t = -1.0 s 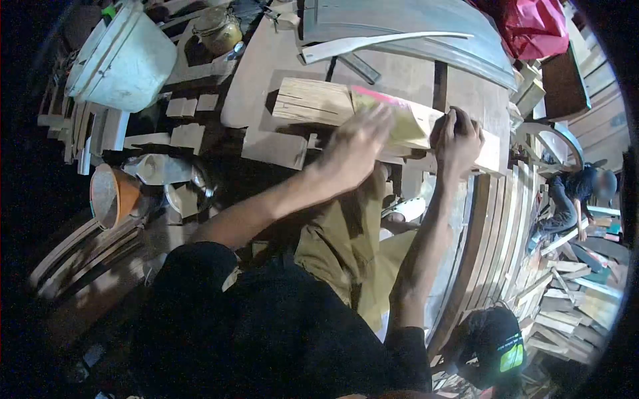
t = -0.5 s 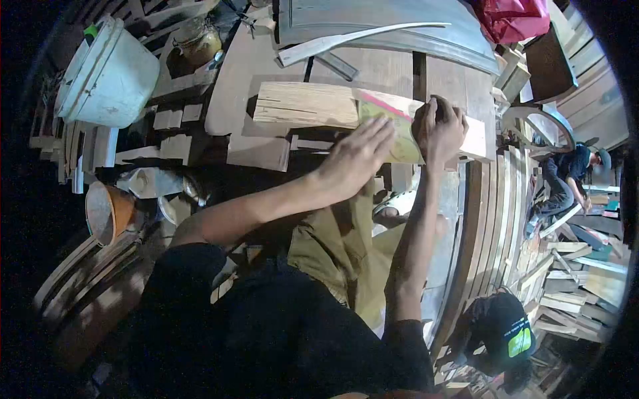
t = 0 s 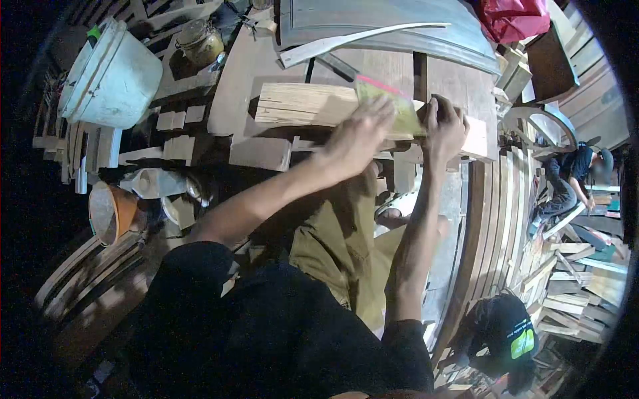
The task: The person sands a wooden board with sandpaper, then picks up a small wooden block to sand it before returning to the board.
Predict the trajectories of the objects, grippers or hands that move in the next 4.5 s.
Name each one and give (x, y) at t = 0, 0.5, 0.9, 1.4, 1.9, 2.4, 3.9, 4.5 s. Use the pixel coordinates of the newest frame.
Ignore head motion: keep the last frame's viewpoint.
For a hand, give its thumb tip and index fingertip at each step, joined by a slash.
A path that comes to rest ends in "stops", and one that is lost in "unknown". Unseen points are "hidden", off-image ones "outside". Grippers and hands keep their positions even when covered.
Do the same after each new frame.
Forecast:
yellow-green sandpaper sheet with pink edge: (386, 108) (330, 86) (310, 116) (292, 110) (278, 97) (328, 131) (390, 108) (344, 97)
left hand: (370, 127)/(394, 107) (319, 109)/(332, 83) (293, 145)/(310, 115) (272, 139)/(288, 106) (267, 134)/(283, 99) (301, 156)/(326, 128) (362, 126)/(386, 107) (317, 117)/(337, 91)

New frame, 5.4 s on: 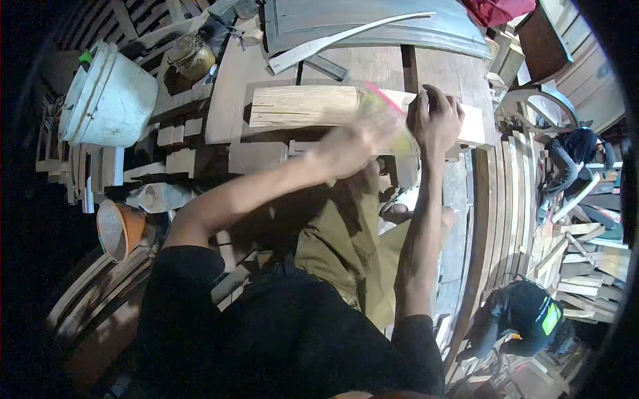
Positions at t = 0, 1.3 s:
left hand: (371, 141)/(394, 125) (373, 123)/(392, 107)

